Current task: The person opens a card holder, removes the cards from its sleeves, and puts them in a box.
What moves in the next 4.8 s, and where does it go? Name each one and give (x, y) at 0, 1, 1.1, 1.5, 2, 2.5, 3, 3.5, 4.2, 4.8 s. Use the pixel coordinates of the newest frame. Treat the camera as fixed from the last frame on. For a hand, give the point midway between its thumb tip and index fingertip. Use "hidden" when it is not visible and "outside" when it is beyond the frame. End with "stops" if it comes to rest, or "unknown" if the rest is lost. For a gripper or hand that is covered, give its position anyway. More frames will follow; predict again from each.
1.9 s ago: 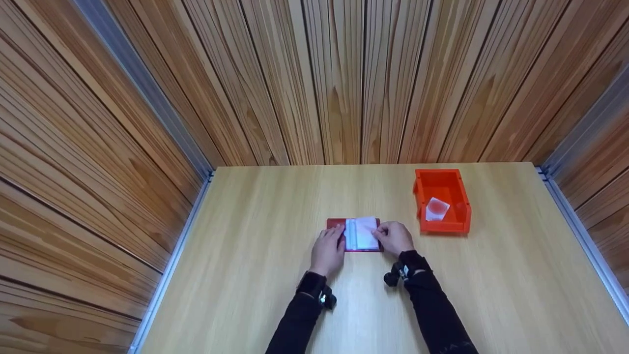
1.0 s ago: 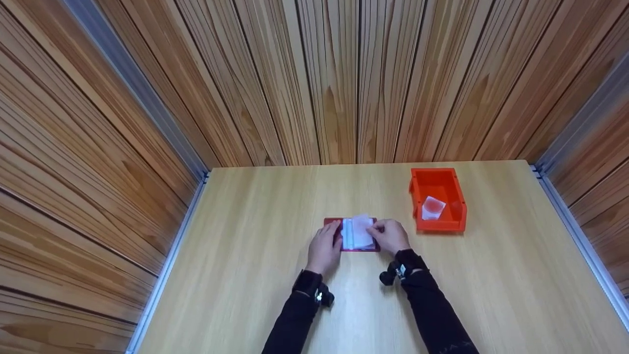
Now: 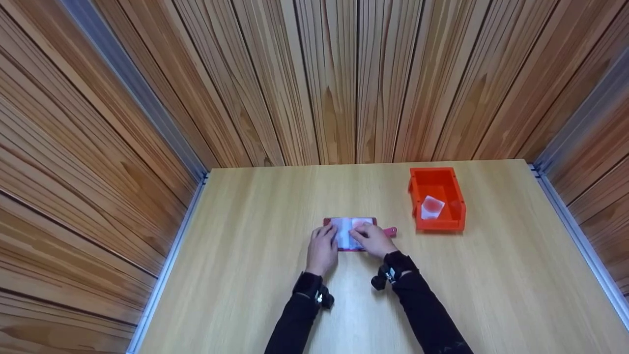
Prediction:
white card with red spot: (361, 227) (361, 227) (361, 227) (361, 227) (361, 227) (361, 227) (363, 232) (362, 232) (346, 230) (341, 229)
left hand: (340, 233) (340, 233) (340, 233) (340, 233) (343, 234) (357, 232) (356, 232) (358, 229) (343, 227) (336, 228)
right hand: (355, 236) (370, 232) stops

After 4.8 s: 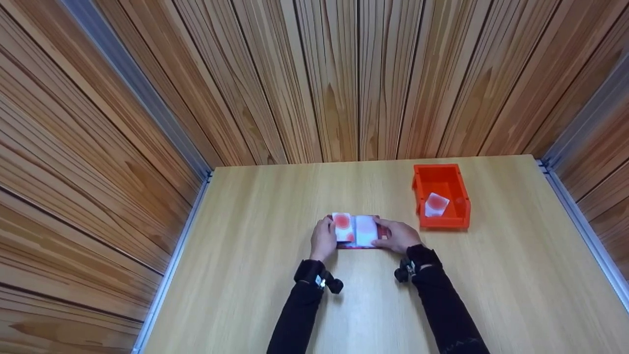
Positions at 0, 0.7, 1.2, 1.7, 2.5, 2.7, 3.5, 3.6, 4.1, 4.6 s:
white card with red spot: (344, 227) (356, 208) (358, 209) (361, 211) (364, 213) (366, 212) (377, 209) (380, 208) (411, 198) (442, 193)
left hand: (339, 226) (350, 208) (353, 209) (356, 211) (360, 214) (358, 214) (350, 229) stops
right hand: (378, 230) (378, 230) (378, 230) (386, 221) (377, 219) (379, 218) (391, 215) (393, 214) (424, 205) (454, 200)

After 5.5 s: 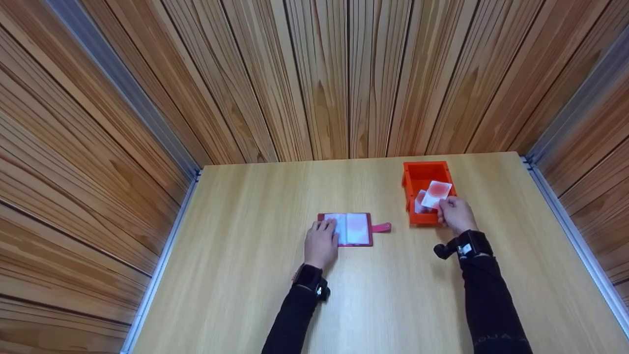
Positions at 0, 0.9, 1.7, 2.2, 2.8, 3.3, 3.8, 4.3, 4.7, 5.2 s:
right hand: (443, 206) (438, 212) (446, 213) (447, 213) (443, 212) (422, 187) (384, 202) (368, 222) (367, 225) (367, 231)

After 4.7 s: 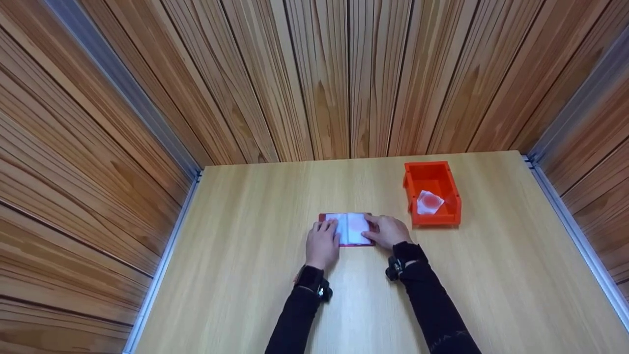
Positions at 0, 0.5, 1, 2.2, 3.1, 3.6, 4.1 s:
left hand: (343, 227) (343, 227) (343, 227) (331, 214) (338, 227) stops
right hand: (368, 225) (368, 231) (371, 227) (353, 224) (348, 233) (367, 227) (371, 227)

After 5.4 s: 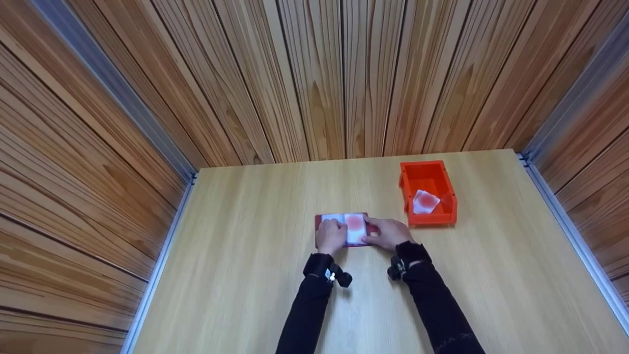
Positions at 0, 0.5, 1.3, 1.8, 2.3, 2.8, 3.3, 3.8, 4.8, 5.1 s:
white card with red spot: (355, 228) (355, 228) (351, 227) (340, 227) (333, 227) (331, 227) (337, 216) (343, 206) (347, 209) (350, 211)
left hand: (348, 229) (349, 228) (345, 228) (335, 229) (327, 229) (326, 227) (332, 217) (337, 209) (341, 211) (344, 214)
right hand: (368, 228) (368, 228) (368, 229) (368, 229) (369, 229) (369, 229) (368, 229) (368, 228) (371, 214) (363, 213)

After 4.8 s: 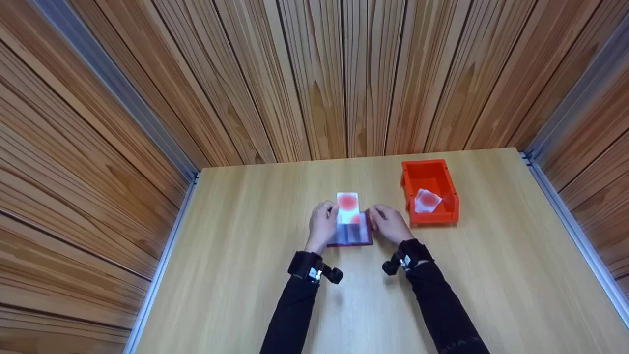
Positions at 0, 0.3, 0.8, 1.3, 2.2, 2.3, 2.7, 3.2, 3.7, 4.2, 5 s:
white card with red spot: (348, 207) (351, 209) (353, 209) (372, 195) (427, 184) (431, 187) (437, 192) (437, 196) (434, 200) stops
left hand: (342, 210) (345, 213) (347, 213) (340, 222) (338, 227) stops
right hand: (372, 213) (364, 212) (366, 212) (384, 199) (438, 188) (442, 190) (447, 195) (443, 200) (441, 206) stops

